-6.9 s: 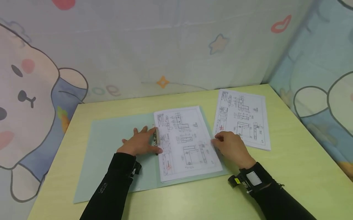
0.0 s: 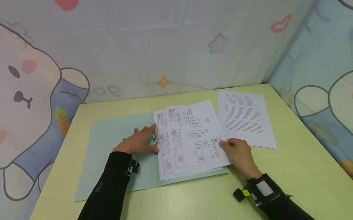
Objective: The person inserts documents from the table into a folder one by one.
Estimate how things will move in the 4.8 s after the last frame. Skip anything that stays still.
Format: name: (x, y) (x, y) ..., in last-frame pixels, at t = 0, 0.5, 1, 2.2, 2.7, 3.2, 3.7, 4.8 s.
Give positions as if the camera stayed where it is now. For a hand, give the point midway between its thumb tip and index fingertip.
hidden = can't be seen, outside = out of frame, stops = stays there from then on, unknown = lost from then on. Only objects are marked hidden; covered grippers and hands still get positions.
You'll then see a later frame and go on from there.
white sheet with technical drawing: (196, 136) (193, 136) (188, 138) (186, 141) stops
right hand: (223, 142) (221, 140) (216, 142) (213, 145) (214, 144) (222, 135) (230, 131) (250, 129)

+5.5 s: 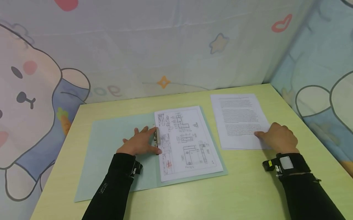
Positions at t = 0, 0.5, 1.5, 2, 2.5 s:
white sheet with light text paragraphs: (242, 120) (244, 119) (246, 117) (245, 112) hidden
right hand: (261, 133) (263, 131) (269, 123) (268, 121) unknown

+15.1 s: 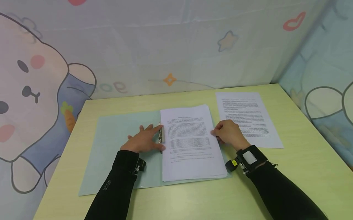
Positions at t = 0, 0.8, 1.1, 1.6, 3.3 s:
white sheet with dense text: (248, 119) (248, 119) (248, 119) (251, 122) (258, 110)
right hand: (215, 131) (214, 129) (225, 124) (240, 131) (281, 116)

